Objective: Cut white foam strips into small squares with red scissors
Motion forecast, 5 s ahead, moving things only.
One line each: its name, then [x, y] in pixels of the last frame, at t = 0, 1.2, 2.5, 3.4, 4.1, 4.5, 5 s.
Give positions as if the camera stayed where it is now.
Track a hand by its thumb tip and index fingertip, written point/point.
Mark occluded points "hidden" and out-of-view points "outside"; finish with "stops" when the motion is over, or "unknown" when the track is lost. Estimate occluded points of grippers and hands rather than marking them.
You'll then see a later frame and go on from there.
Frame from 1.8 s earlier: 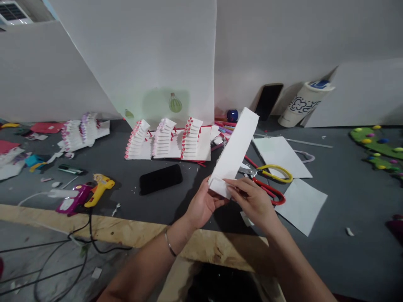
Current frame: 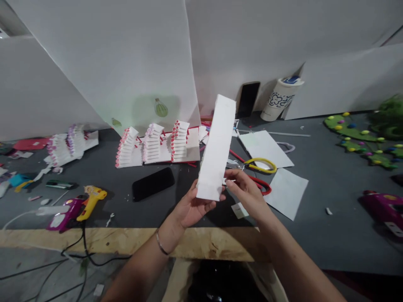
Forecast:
long white foam strip: [217, 148] [244, 149] [263, 155] [252, 149] [249, 158] [249, 166] [248, 169]
small white foam square: [225, 182] [209, 187] [216, 188] [209, 187] [208, 187] [203, 186] [202, 186]
left hand: [200, 190]/[209, 180] [212, 190]/[216, 193] [218, 196]/[218, 190] [213, 193]/[212, 184] [207, 191]/[208, 186] [202, 192]/[202, 193] [204, 190]/[205, 186]
right hand: [223, 183]/[222, 177] [227, 177]/[226, 190] [218, 184]/[218, 184] [211, 187]/[207, 178] [220, 188]/[214, 180] [206, 185]/[203, 187] [205, 181]/[202, 174]

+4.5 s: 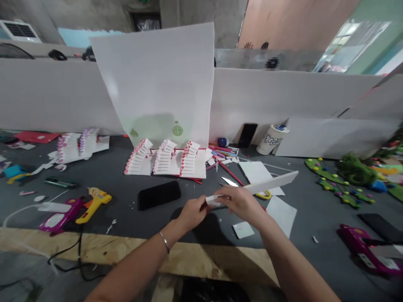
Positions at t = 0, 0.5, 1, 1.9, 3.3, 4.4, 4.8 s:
long white foam strip: [255, 188] [254, 190] [231, 159] [219, 146] [219, 147] [239, 154] [225, 150]
scissors with red and yellow handles: [251, 190] [251, 190] [248, 193] [280, 179] hidden [232, 221] [240, 200]
small white foam square: [213, 200] [212, 200] [199, 188] [195, 185] [195, 185] [202, 189] [201, 190]
left hand: [210, 207]/[210, 209] [213, 205]/[213, 202] [202, 189]/[203, 188] [198, 186]/[197, 186] [198, 185]/[197, 186] [204, 191]/[202, 189] [204, 191]/[203, 192]
right hand: [217, 199]/[214, 201] [217, 196]/[215, 189] [254, 208]/[248, 206] [278, 182]/[280, 177] unknown

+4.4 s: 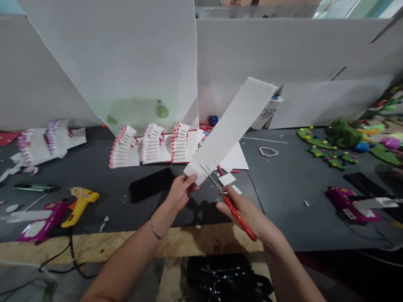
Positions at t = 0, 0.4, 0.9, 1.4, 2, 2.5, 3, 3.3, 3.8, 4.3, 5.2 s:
long white foam strip: [230, 131] [216, 129] [215, 144] [211, 144] [222, 131] [219, 133] [242, 140] [250, 139] [254, 139] [256, 139] [262, 147]
scissors with red and yellow handles: [228, 202] [235, 180] [223, 177] [226, 177] [225, 175] [245, 205] [245, 208] [247, 211] [246, 213] [247, 213] [245, 217]
small white foam square: [194, 174] [194, 175] [203, 182] [208, 187] [199, 181] [198, 181] [206, 187] [208, 189] [209, 189] [210, 190] [213, 195]
left hand: [197, 175]/[194, 175] [197, 176]/[196, 177] [204, 189]/[195, 168] [204, 196]/[203, 179] [200, 180]/[198, 178] [199, 180]/[197, 179] [206, 187]/[205, 186] [208, 190]/[207, 187] [209, 190]/[208, 188] [210, 191]/[210, 188] [214, 197]/[212, 196]
right hand: [218, 207]/[222, 201] [217, 187]/[227, 176] [208, 179]/[209, 173] [212, 183]/[208, 176] [211, 180]/[217, 169] [240, 213]/[233, 206] [239, 218]/[236, 215] [240, 223]/[233, 212] [240, 223]/[232, 209] [239, 222]/[239, 219] [238, 227]/[236, 223]

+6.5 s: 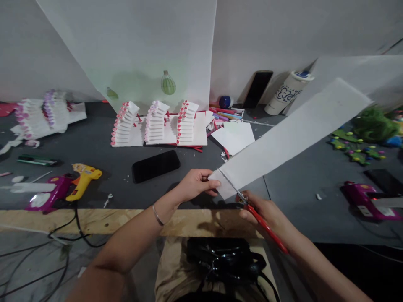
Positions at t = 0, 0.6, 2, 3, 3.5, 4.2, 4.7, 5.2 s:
long white foam strip: [288, 138] [299, 134] [270, 158] [267, 165] [278, 149] [219, 124] [255, 138] [265, 143]
scissors with red and yellow handles: [247, 204] [247, 205] [296, 166] [263, 156] [270, 167] [254, 168] [250, 164] [253, 168]
small white foam square: [222, 185] [222, 184] [215, 173] [208, 171] [207, 171] [189, 154] [205, 164] [204, 163]
left hand: [223, 186]/[220, 185] [222, 186]/[220, 184] [216, 174]/[210, 168] [212, 173]/[207, 168] [208, 170]/[210, 167] [192, 154]/[189, 152] [207, 165]/[203, 162] [205, 163]/[199, 157]
right hand: [236, 210]/[236, 203] [235, 208]/[241, 207] [278, 169]/[281, 166] [261, 162]/[254, 155] [273, 164]/[262, 166] [240, 170]/[246, 161] [226, 161]/[235, 158] [225, 163]/[231, 161]

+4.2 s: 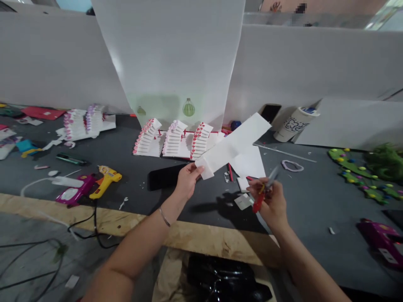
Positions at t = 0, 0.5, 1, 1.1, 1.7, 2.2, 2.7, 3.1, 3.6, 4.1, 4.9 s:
long white foam strip: [233, 145] [266, 161] [275, 166] [275, 166] [273, 168] [265, 161] [263, 159] [260, 160] [272, 160] [268, 160] [269, 160]
scissors with red and yellow handles: [264, 190] [261, 185] [264, 189] [263, 189] [261, 191] [251, 189] [251, 189] [253, 187] [261, 184] [254, 187] [254, 187]
small white foam square: [204, 169] [218, 179] [216, 178] [216, 179] [216, 179] [217, 179] [218, 178] [217, 177] [227, 173] [220, 178] [221, 177]
left hand: [207, 169]/[204, 167] [220, 180]/[215, 177] [218, 178]/[211, 172] [218, 179]/[214, 172] [218, 180]/[216, 173] [218, 177]/[212, 168] [218, 175]/[213, 169] [217, 172]/[210, 169] [224, 189]/[213, 165] [223, 189]/[217, 166] [226, 188]/[219, 165]
right hand: [250, 189]/[256, 182] [237, 179]/[246, 177] [236, 181]/[242, 180] [236, 182]/[241, 181] [232, 184]/[237, 183] [227, 186]/[232, 180] [225, 187]/[230, 187] [228, 183]/[230, 182] [238, 180]/[243, 177] [232, 184]/[235, 181] [236, 180]/[236, 181]

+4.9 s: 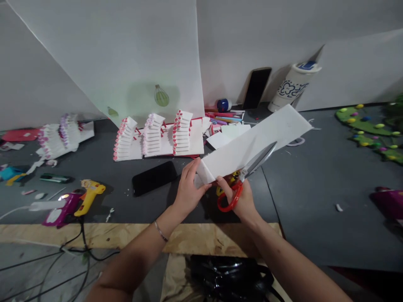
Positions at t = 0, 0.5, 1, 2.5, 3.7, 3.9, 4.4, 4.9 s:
long white foam strip: [254, 145] [255, 146] [246, 152] [224, 130] [225, 142] [225, 143] [227, 145] [232, 139]
scissors with red and yellow handles: [240, 180] [238, 181] [240, 181] [239, 176] [230, 171] [229, 168] [235, 170] [234, 172]
small white foam square: [203, 174] [204, 174] [206, 172] [188, 168] [197, 172] [197, 172] [203, 171] [201, 174]
left hand: [212, 184]/[200, 160] [209, 183]/[200, 160] [203, 179]/[199, 163] [189, 168]/[189, 170] [196, 172]/[197, 173] [197, 173]/[198, 173] [208, 182]/[208, 177] [201, 177]/[203, 173]
right hand: [218, 176]/[221, 175] [215, 180]/[219, 175] [216, 179]/[219, 175] [227, 172]/[223, 166] [208, 174]/[220, 163] [209, 175]/[219, 162] [215, 173]/[219, 166] [214, 177]/[224, 164]

